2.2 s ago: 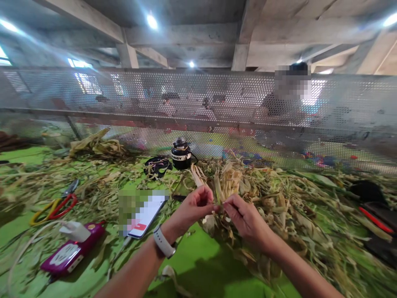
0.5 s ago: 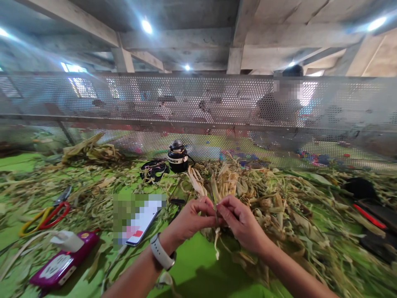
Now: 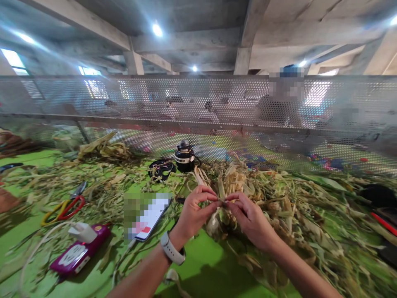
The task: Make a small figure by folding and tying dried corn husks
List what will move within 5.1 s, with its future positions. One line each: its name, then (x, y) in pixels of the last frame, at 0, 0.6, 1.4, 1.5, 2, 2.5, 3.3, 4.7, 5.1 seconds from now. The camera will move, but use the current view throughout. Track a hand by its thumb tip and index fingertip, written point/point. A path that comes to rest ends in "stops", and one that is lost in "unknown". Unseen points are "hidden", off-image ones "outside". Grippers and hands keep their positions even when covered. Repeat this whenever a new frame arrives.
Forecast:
small tied corn husk figure: (221, 204) (210, 197) (207, 202) (208, 203) (236, 229) (231, 221) (236, 222) (239, 219) (224, 208)
left hand: (223, 202)/(222, 203) (216, 195)/(214, 199) (215, 199)/(210, 201) (216, 198)/(212, 200) (248, 244)/(246, 233) (242, 236)/(233, 216) (236, 223)/(234, 232) (239, 228)/(241, 224) (230, 210)/(232, 214)
right hand: (228, 204)/(226, 205) (236, 200)/(236, 209) (238, 196)/(242, 207) (240, 197)/(245, 209) (251, 188)/(257, 194) (232, 225)/(237, 232) (242, 223)/(241, 229) (246, 210)/(246, 225) (281, 189)/(277, 206)

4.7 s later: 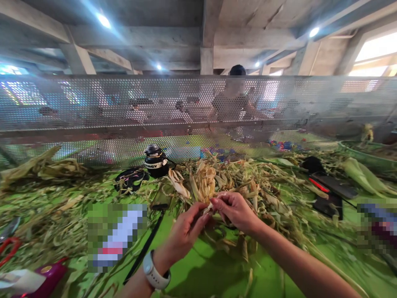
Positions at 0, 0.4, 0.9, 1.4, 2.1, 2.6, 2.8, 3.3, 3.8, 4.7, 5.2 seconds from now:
small tied corn husk figure: (209, 209) (195, 202) (193, 204) (177, 193) (206, 214) (202, 209) (198, 206) (186, 197) (188, 196) stops
black-handled scissors: hidden hidden hidden hidden (229, 223) (232, 227) (228, 227) (229, 207) (223, 197) (222, 201) (224, 198)
left hand: (209, 216)/(212, 212) (200, 202)/(204, 205) (197, 202)/(199, 209) (182, 190)/(182, 190) (212, 213)/(212, 220) (202, 206)/(203, 209) (200, 204)/(201, 205) (188, 193)/(189, 195) (189, 195)/(189, 196) (195, 199)/(194, 202) (192, 196)/(191, 200)
right hand: (212, 199)/(216, 212) (237, 173)/(237, 189) (280, 190)/(288, 200) unknown

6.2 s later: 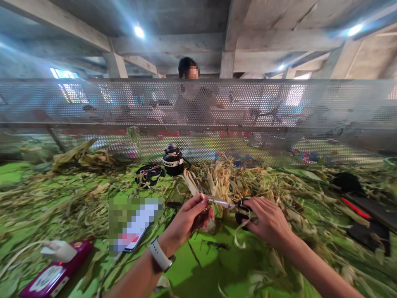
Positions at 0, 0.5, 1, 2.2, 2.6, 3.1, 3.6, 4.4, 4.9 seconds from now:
small tied corn husk figure: (207, 200) (206, 199) (211, 204) (201, 191) (198, 191) (192, 189) (200, 194) (217, 219) (218, 217)
black-handled scissors: (237, 208) (244, 219) (243, 225) (243, 215) (239, 214) (234, 253) (230, 265) stops
left hand: (210, 202)/(208, 205) (208, 200)/(209, 200) (218, 208)/(220, 214) (204, 195)/(201, 190) (198, 192)/(191, 189) (191, 187)/(185, 188) (205, 197)/(201, 195) (231, 227)/(232, 221) (227, 221)/(232, 219)
right hand: (243, 214)/(243, 207) (241, 229)/(248, 224) (236, 234)/(247, 230) (237, 220)/(247, 223) (236, 225)/(246, 227) (237, 265)/(241, 252) (237, 252)/(236, 255) (227, 235)/(223, 243) (222, 239)/(222, 252)

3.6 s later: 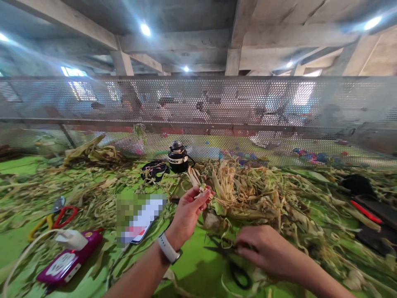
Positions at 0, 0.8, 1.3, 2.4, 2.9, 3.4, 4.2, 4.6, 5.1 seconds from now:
small tied corn husk figure: (205, 191) (222, 216) (222, 214) (199, 193) hidden hidden hidden hidden hidden
narrow tan corn husk: (194, 177) (194, 177) (194, 177) (194, 177) (197, 174) (201, 179) (211, 195) (204, 196) (197, 199)
left hand: (210, 194)/(206, 192) (236, 225)/(237, 218) (231, 219)/(237, 216) (199, 192)/(200, 189) (199, 180)/(196, 177) unknown
right hand: (241, 250)/(239, 252) (231, 232)/(227, 240) (226, 236)/(226, 249) (230, 207)/(229, 193) (235, 213)/(225, 197) (247, 192)/(239, 184) (225, 225)/(229, 233) (221, 227)/(223, 232) (229, 219)/(230, 224)

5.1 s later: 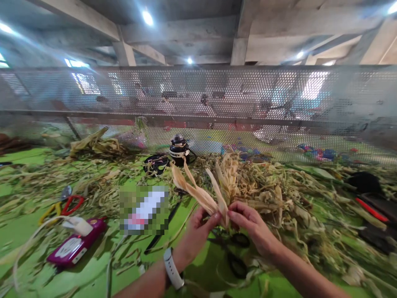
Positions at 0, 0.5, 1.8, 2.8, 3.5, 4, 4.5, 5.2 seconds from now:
narrow tan corn husk: (195, 192) (197, 197) (218, 190) (206, 194) (209, 186) stops
wide pale corn husk: (219, 197) (252, 189) (236, 196) (216, 270) (222, 227) (218, 225) (221, 225) (215, 217)
long tan corn husk: hidden hidden hidden hidden (229, 221) (226, 210) (232, 201) (237, 200)
left hand: (222, 215)/(222, 209) (220, 213)/(223, 213) (228, 225)/(230, 220) (219, 212)/(218, 223) (211, 207)/(209, 203) (219, 214)/(219, 207) (218, 215)/(213, 217) (214, 211)/(210, 212)
right hand: (228, 213)/(229, 218) (234, 215)/(230, 216) (231, 211)/(230, 213) (213, 285)/(211, 295) (217, 229)/(223, 242) (219, 224)/(217, 224) (225, 218)/(230, 221) (222, 220)/(227, 219)

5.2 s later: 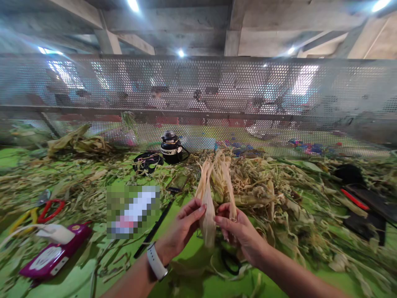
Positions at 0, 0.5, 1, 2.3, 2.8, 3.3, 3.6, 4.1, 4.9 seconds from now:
wide pale corn husk: (208, 215) (214, 217) (219, 251) (193, 211) (199, 217) (200, 217) (198, 216) (198, 213) (210, 220)
long tan corn husk: (231, 197) (229, 201) (248, 183) (225, 208) (220, 219) (224, 220) (223, 218) (221, 216) (228, 229)
left hand: (208, 209)/(204, 210) (227, 243)/(226, 214) (224, 284)/(221, 281) (223, 227)/(222, 227) (225, 234)/(217, 229) (225, 232)/(218, 231) (219, 222)/(211, 220) (221, 223)/(218, 226) (230, 241)/(224, 250)
right hand: (216, 218)/(221, 216) (216, 228)/(217, 221) (240, 208)/(243, 206) (221, 223)/(209, 209) (223, 212)/(220, 218) (220, 231)/(216, 223) (231, 222)/(229, 214) (229, 223)/(226, 218) (236, 194)/(237, 204)

